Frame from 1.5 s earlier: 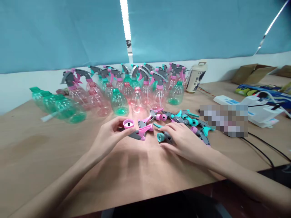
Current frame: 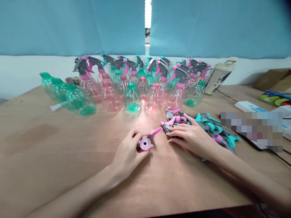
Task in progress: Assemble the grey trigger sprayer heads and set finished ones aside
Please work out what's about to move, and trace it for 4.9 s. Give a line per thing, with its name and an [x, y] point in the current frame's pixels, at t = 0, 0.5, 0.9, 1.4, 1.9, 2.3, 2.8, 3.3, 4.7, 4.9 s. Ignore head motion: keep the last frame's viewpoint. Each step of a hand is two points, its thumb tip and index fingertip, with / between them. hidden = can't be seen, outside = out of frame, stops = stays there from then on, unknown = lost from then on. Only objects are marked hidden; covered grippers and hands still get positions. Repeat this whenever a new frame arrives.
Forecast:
grey sprayer head with pink trigger and collar: [147, 140] [152, 142] [152, 139] [152, 140] [150, 141] [153, 140] [155, 142] [156, 144] stops
left hand: [150, 146]/[150, 136] [153, 152]/[158, 145] [156, 151]/[159, 144] [157, 151]/[158, 144] [156, 152]/[156, 145] [154, 150]/[157, 144] [156, 152]/[160, 145] [157, 152]/[159, 151] [157, 151]/[159, 153] [157, 152]/[158, 154]
right hand: [171, 138]/[169, 138] [172, 135]/[168, 135] [163, 148]/[159, 149] [164, 147]/[157, 146] [158, 152]/[152, 143] [158, 151]/[155, 142] [158, 153]/[155, 149] [160, 157]/[156, 149] [158, 155]/[154, 151] [158, 155]/[156, 152]

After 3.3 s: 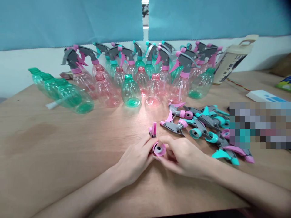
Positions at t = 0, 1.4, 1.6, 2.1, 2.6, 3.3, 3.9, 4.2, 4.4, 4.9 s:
small white gasket: hidden hidden hidden [164, 148] [162, 144] [159, 149] [159, 147] [159, 148] [158, 147] [156, 147]
left hand: [158, 151]/[160, 149] [157, 150]/[160, 151] [157, 151]/[159, 152] [164, 151]/[160, 151] [159, 148]/[157, 144] [159, 150]/[160, 143] [159, 149]/[161, 142] [160, 150]/[161, 143] [159, 150]/[160, 143] [158, 150]/[158, 143]
right hand: [160, 157]/[156, 149] [158, 155]/[154, 150] [158, 155]/[156, 152] [159, 155]/[162, 150] [162, 148]/[170, 149] [163, 152]/[168, 154] [164, 145]/[170, 146] [166, 149]/[163, 149] [167, 149]/[163, 146] [167, 145]/[168, 150]

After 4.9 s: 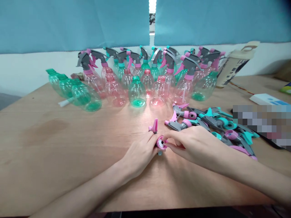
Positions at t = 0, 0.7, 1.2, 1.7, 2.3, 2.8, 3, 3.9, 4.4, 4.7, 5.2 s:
grey sprayer head with pink trigger and collar: [159, 139] [158, 140] [160, 138] [158, 137] [157, 137] [158, 138] [159, 138] [116, 133] [117, 131] stops
grey sprayer head with pink trigger and collar: [177, 125] [177, 125] [177, 125] [177, 125] [177, 125] [177, 125] [177, 125] [177, 125] [178, 126] [174, 131] [162, 131]
left hand: [163, 147]/[163, 140] [163, 147]/[162, 145] [163, 147]/[165, 141] [162, 145]/[163, 142] [158, 145]/[162, 137] [160, 145]/[165, 135] [160, 146]/[164, 134] [119, 137]/[127, 125] [155, 139]/[159, 130] [177, 150]/[177, 131] [167, 137]/[165, 131]
right hand: [172, 141]/[173, 146] [167, 145]/[164, 147] [171, 140]/[167, 139] [165, 141]/[163, 140] [164, 142]/[160, 139] [164, 143]/[160, 142] [169, 142]/[164, 140] [186, 134]/[182, 122] [190, 127]/[182, 123] [177, 136]/[185, 133] [175, 126]/[175, 128]

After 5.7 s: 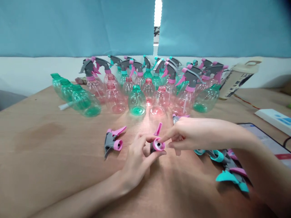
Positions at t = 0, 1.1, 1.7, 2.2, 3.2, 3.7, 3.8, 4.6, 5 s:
grey sprayer head with pink trigger and collar: [157, 142] [160, 147] [162, 149] [163, 151] [159, 146] stops
small white gasket: hidden [162, 147] [163, 149] [163, 145] [163, 134] [163, 139] [163, 142] stops
left hand: [162, 150]/[158, 144] [163, 151]/[164, 145] [164, 153]/[166, 149] [162, 154]/[164, 156] [162, 151]/[163, 144] [161, 150]/[161, 145] [162, 150]/[161, 149] [162, 151]/[161, 146] [162, 152]/[162, 144]
right hand: [175, 145]/[167, 156] [165, 145]/[162, 149] [168, 146]/[166, 150] [170, 148]/[168, 153] [164, 133]/[167, 135] [166, 140]/[159, 141] [166, 139]/[158, 142] [162, 139]/[157, 142] [168, 139]/[166, 142]

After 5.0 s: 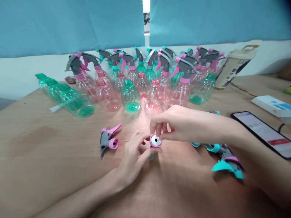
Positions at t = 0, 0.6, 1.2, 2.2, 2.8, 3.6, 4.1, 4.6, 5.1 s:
grey sprayer head with pink trigger and collar: [154, 144] [154, 144] [154, 143] [156, 146] [156, 146] [155, 146] [155, 143] [151, 145] [116, 174]
left hand: [158, 148]/[158, 140] [157, 147]/[158, 140] [157, 147]/[158, 140] [157, 147]/[158, 149] [156, 146]/[157, 150] [159, 147]/[157, 152] [159, 147]/[157, 146] [160, 146]/[152, 145] [117, 188]/[128, 172]
right hand: [162, 135]/[160, 138] [164, 138]/[153, 135] [162, 138]/[150, 134] [162, 139]/[164, 144] [160, 140]/[163, 144] [162, 141]/[165, 146] [163, 136]/[165, 141] [156, 144]/[156, 148] [160, 153]/[160, 152]

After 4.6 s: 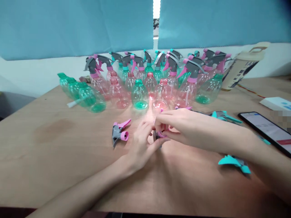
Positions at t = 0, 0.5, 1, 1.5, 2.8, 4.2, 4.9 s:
grey sprayer head with pink trigger and collar: [160, 136] [128, 160] [128, 139] [124, 136] stops
grey sprayer head with teal trigger and collar: hidden hidden hidden [231, 147] [166, 135] [155, 130] [159, 133]
left hand: [168, 136]/[160, 136] [129, 171]/[139, 158] [123, 146]/[135, 137] [172, 160]/[177, 152] [169, 143]/[173, 134] [161, 137]/[160, 130] [164, 140]/[164, 134]
right hand: [165, 133]/[166, 137] [169, 142]/[169, 141] [192, 137]/[192, 134] [232, 150]/[228, 151] [191, 148]/[187, 143] [181, 154]/[160, 137] [177, 153]/[165, 143]

